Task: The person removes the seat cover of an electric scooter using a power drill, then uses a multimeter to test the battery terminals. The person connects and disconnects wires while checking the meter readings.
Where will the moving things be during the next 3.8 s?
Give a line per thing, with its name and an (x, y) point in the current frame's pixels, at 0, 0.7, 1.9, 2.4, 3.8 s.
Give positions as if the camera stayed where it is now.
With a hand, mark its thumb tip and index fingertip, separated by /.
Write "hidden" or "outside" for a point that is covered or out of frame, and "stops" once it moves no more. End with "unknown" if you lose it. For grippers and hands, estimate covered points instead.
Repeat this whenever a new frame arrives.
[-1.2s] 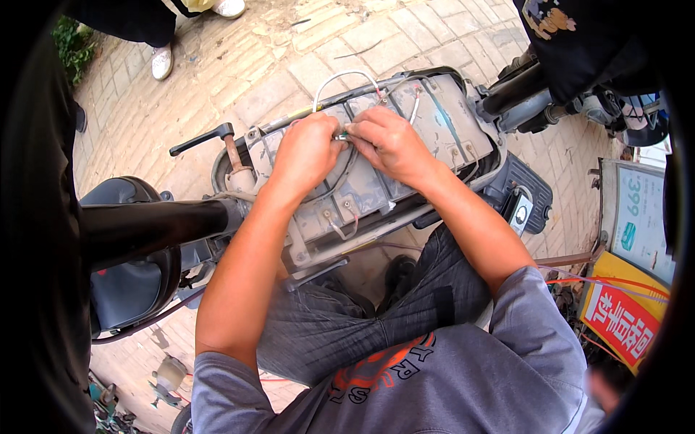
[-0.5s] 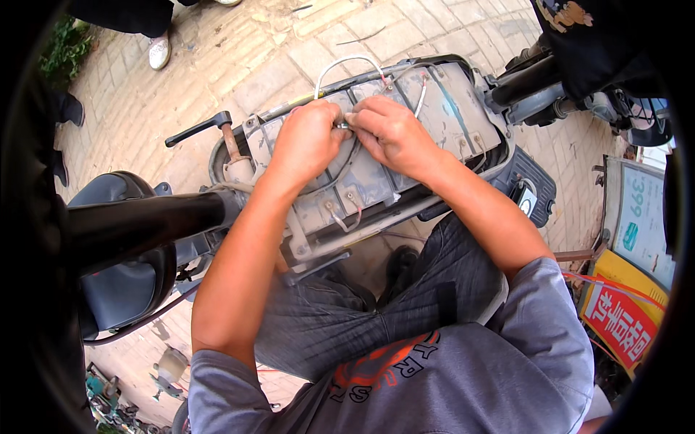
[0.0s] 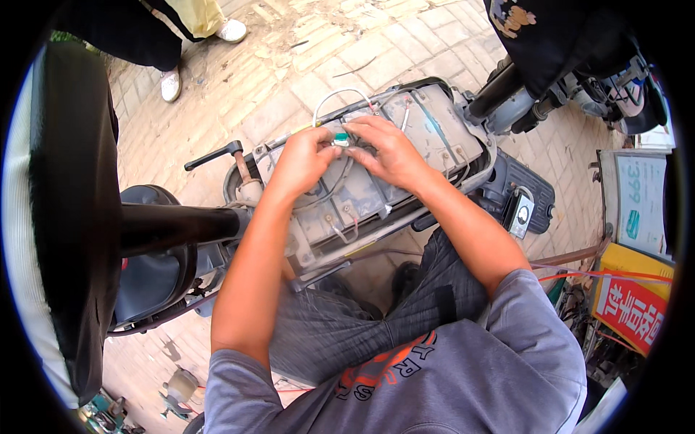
green and white wire connector with cables: (341, 139) (334, 129) (334, 126) (304, 89) (326, 115)
left hand: (338, 152)/(336, 141) (332, 144)/(334, 116) (331, 138)/(327, 109) (289, 111)/(288, 96) (308, 128)/(313, 123)
right hand: (353, 149)/(348, 128) (341, 134)/(346, 137) (343, 132)/(340, 130) (324, 89)/(312, 78) (346, 117)/(338, 113)

